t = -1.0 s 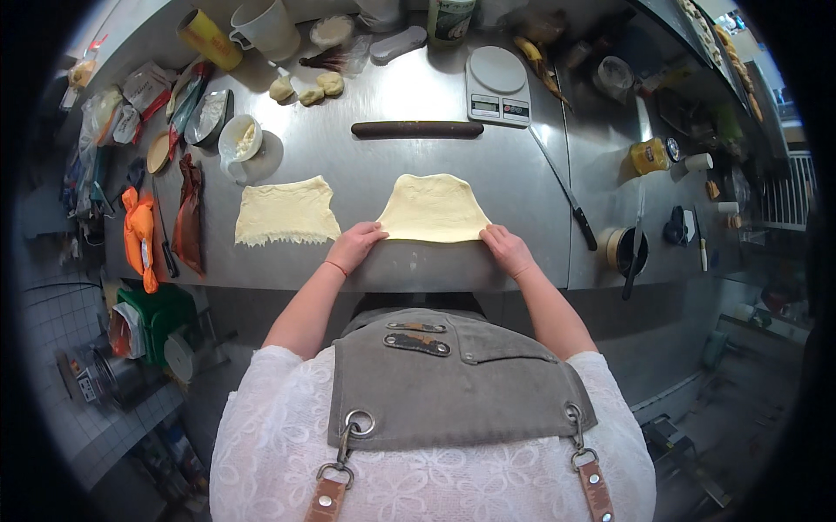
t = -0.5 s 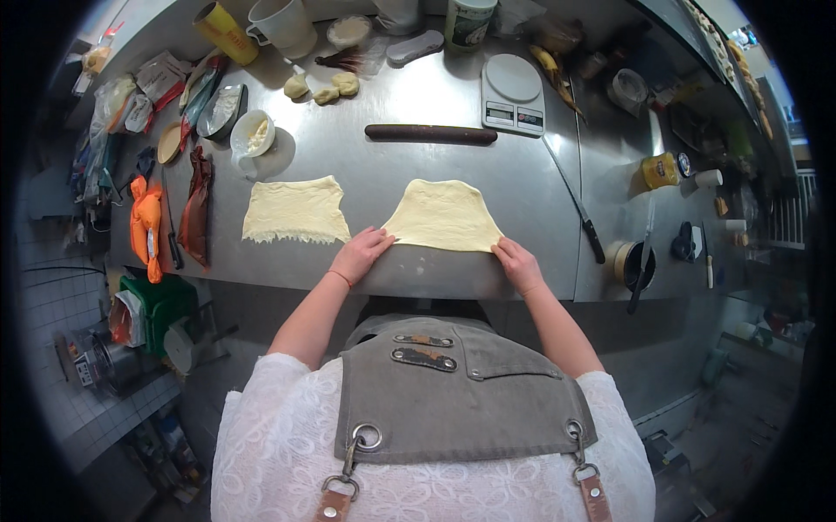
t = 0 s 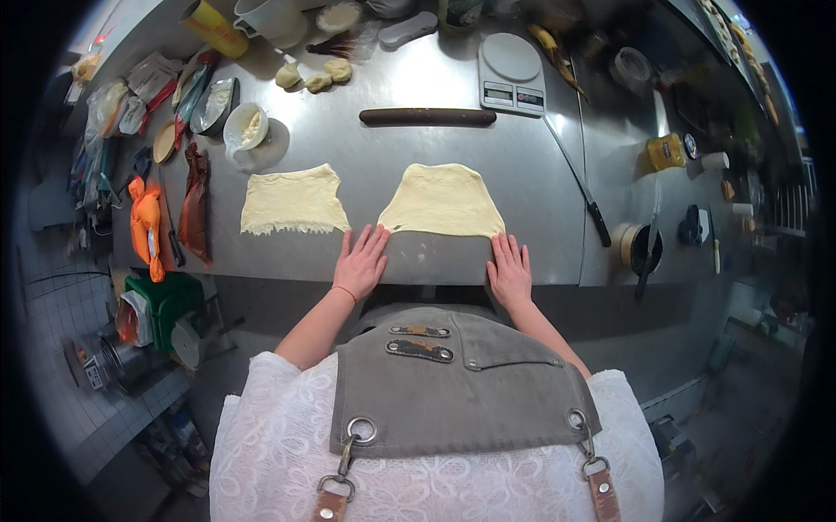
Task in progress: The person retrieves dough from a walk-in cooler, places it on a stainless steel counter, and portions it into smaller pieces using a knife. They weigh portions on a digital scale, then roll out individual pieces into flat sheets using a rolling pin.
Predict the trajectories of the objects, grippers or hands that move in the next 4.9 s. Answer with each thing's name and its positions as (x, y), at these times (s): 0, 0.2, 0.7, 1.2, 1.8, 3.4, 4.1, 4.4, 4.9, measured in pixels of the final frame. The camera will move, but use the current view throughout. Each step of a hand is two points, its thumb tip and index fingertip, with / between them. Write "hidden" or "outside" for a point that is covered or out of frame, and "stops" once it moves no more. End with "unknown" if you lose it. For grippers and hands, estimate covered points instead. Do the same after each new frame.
left hand: (383, 258)/(386, 232) (380, 262)/(384, 236) (406, 263)/(414, 237) (427, 263)/(429, 235) (409, 261)/(409, 231) (468, 268)/(476, 243) (388, 256)/(390, 231) (379, 225)/(379, 208) (409, 172)/(396, 165)
right hand: (491, 264)/(496, 237) (497, 267)/(498, 242) (468, 269)/(462, 245) (431, 263)/(435, 234) (441, 265)/(446, 235) (473, 271)/(482, 242) (405, 255)/(397, 228) (438, 230)/(436, 221) (467, 171)/(475, 169)

